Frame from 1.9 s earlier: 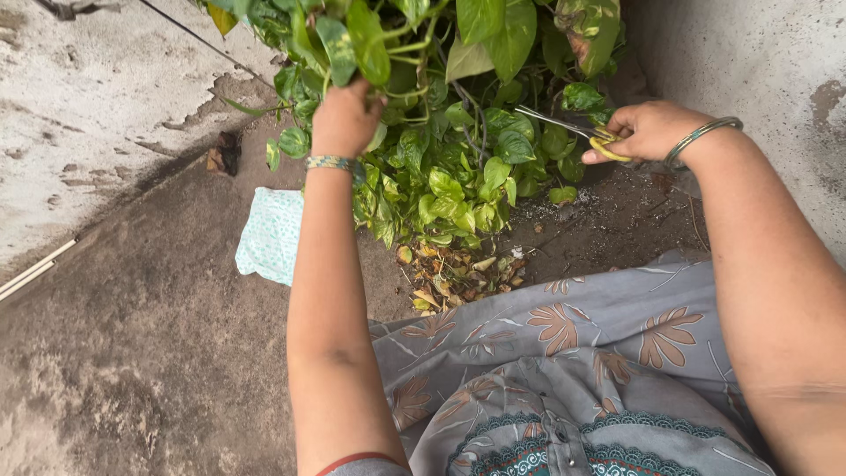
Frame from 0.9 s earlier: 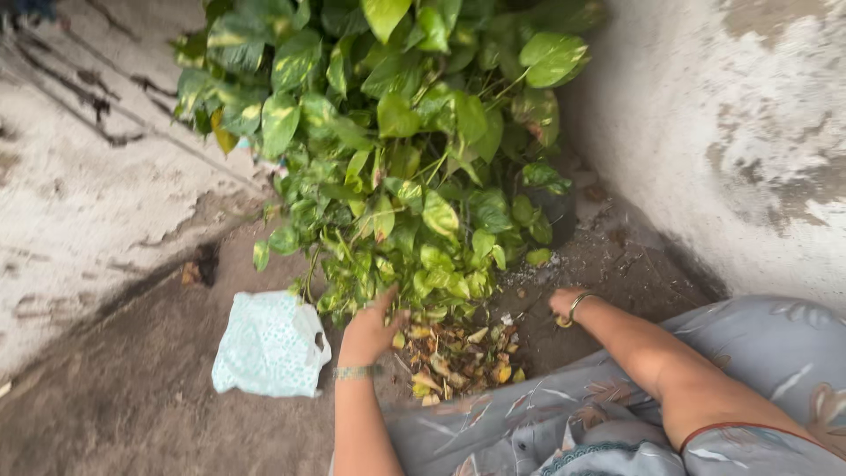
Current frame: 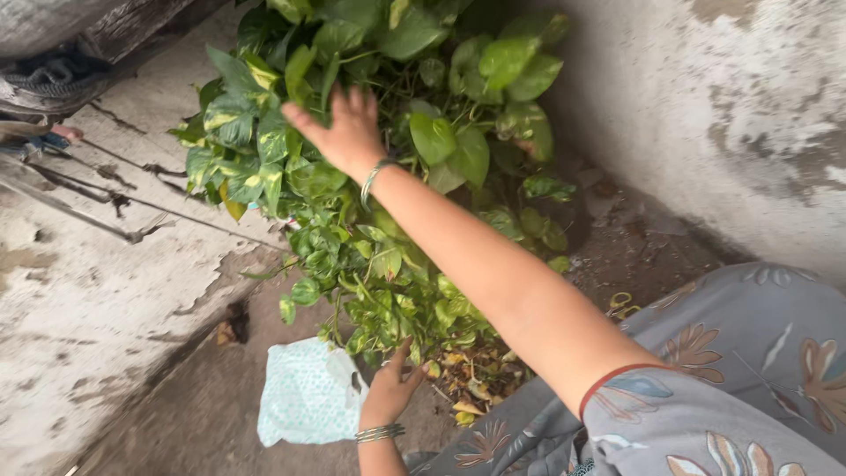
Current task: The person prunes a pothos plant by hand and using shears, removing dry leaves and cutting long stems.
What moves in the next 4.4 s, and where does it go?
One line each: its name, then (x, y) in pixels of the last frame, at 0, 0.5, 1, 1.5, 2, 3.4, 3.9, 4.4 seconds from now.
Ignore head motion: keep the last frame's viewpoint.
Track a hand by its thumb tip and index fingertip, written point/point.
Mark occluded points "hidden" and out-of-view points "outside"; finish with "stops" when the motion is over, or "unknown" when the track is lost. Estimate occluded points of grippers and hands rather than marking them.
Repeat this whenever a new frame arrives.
left hand: (426, 368)/(407, 336) (430, 374)/(411, 341) (426, 377)/(407, 344) (426, 378)/(407, 347) (423, 378)/(404, 346) (477, 157)/(482, 126) (417, 122)/(432, 90) (409, 128)/(417, 87)
right hand: (295, 104)/(341, 69) (326, 94)/(361, 64) (445, 145)/(456, 133) (491, 124)/(507, 132) (530, 118)/(526, 115) (511, 121)/(503, 114) (502, 149)/(511, 153) (539, 119)/(537, 122)

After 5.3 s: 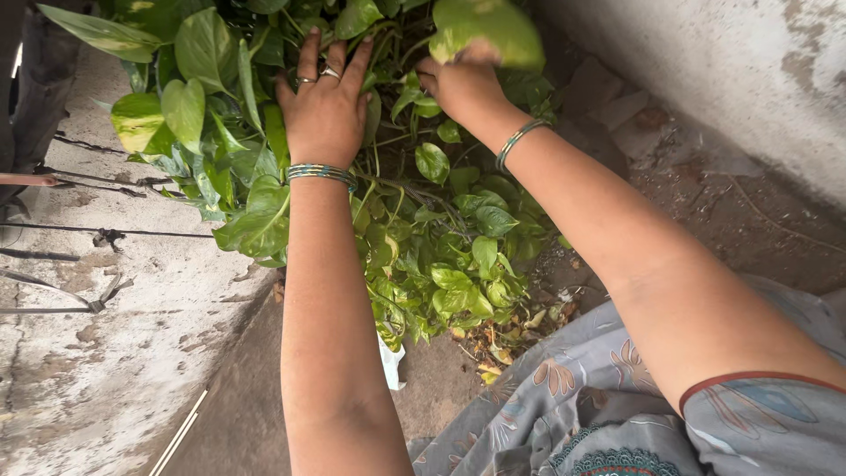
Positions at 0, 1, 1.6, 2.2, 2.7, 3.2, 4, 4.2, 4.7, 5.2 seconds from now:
left hand: (365, 97)/(366, 40) (360, 103)/(359, 44) (363, 107)/(362, 48) (358, 103)/(359, 44) (362, 106)/(364, 45) (360, 99)/(362, 38) (360, 104)/(362, 45) (360, 102)/(358, 44) (346, 100)/(345, 46) (327, 97)/(326, 47)
right hand: (427, 84)/(432, 71) (423, 134)/(428, 134) (441, 130)/(441, 125) (462, 299)/(465, 289) (429, 114)/(428, 106) (451, 182)/(456, 184) (434, 135)/(434, 133) (425, 129)/(431, 122) (433, 110)/(434, 110) (401, 119)/(399, 115)

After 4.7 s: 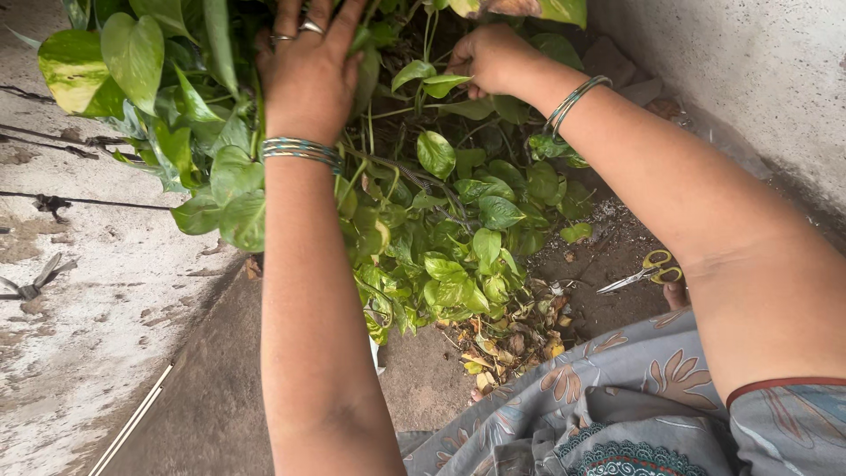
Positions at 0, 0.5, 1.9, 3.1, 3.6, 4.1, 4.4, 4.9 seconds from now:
dry brown stem with withered leaf: hidden hidden hidden (411, 44) (459, 107) (593, 281) (399, 417) (456, 365)
left hand: (354, 58)/outside (333, 52)/outside (342, 71)/outside (331, 69)/outside (385, 89)/(382, 13) (451, 271)/(468, 237) (408, 387)/(409, 368) (475, 436)/(476, 413)
right hand: (451, 74)/(452, 73) (416, 83)/(414, 78) (367, 74)/(375, 56) (424, 27)/(418, 23) outside (757, 201)/(676, 177) (420, 395)/(413, 379) (446, 359)/(450, 344)

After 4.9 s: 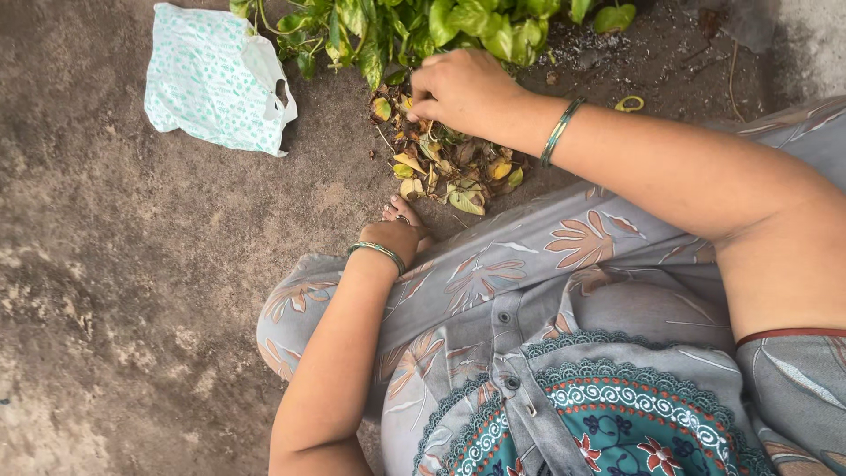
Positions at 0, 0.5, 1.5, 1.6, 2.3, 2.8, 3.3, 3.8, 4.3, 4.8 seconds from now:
left hand: (404, 236)/(407, 217) (450, 218)/(435, 211) (459, 183)/(483, 151) (463, 183)/(484, 152) (556, 10)/outside outside unknown
right hand: (418, 120)/(424, 107) (549, 116)/(561, 98) outside outside outside unknown

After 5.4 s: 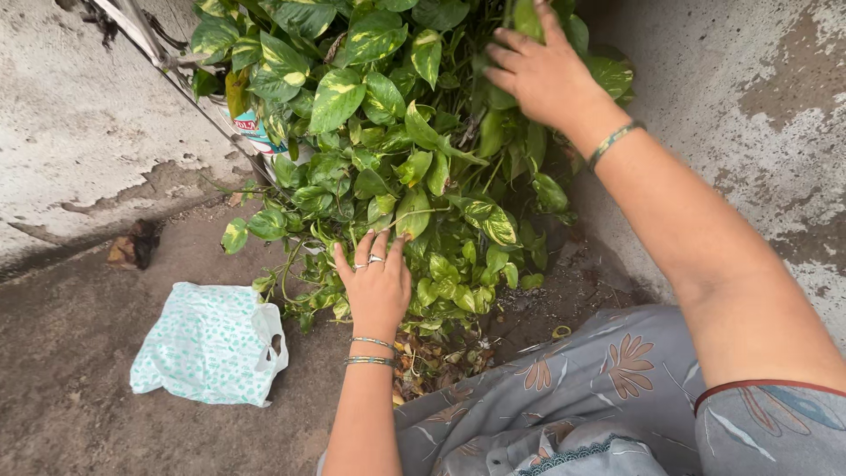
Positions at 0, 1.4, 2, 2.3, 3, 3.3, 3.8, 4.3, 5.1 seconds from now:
left hand: (399, 260)/(397, 238) (442, 184)/(440, 176) (434, 182)/(437, 175) (430, 183)/(437, 177) (438, 190)/(436, 185) (407, 195)/(397, 170) (446, 215)/(435, 186) (407, 157)/(383, 126) (402, 156)/(390, 141)
right hand: (515, 80)/(495, 73) (497, 188)/(487, 176) (454, 159)/(447, 155) (503, 200)/(499, 183) (542, 176)/(543, 172) (544, 175)/(546, 169) (542, 175)/(542, 167) (467, 194)/(457, 187) (467, 177)/(467, 177)

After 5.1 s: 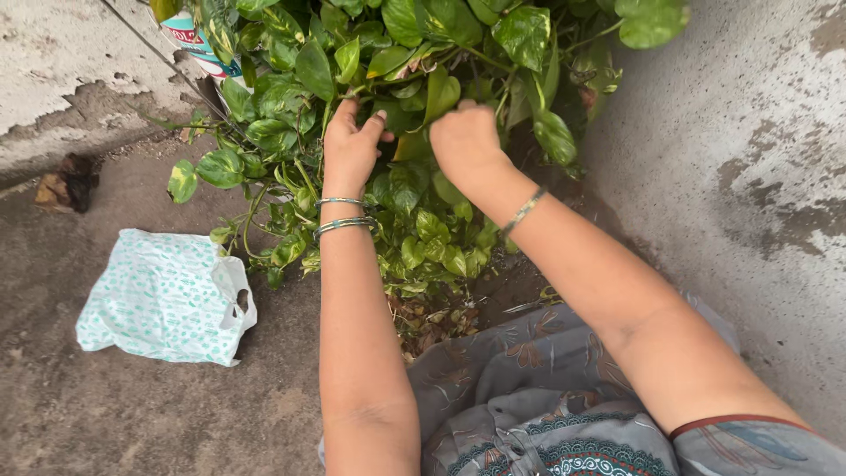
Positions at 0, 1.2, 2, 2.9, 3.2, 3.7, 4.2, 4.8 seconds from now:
left hand: (383, 114)/(368, 93) (396, 119)/(407, 97) (405, 122)/(409, 97) (400, 126)/(393, 80) (388, 113)/(386, 74) (384, 105)/(384, 97) (384, 105)/(376, 83) (383, 106)/(389, 95)
right hand: (455, 145)/(454, 146) (436, 146)/(466, 99) (407, 163)/(407, 156) (457, 265)/(453, 262) (432, 183)/(426, 180) (494, 150)/(503, 118) (417, 206)/(416, 193) (458, 144)/(433, 104)

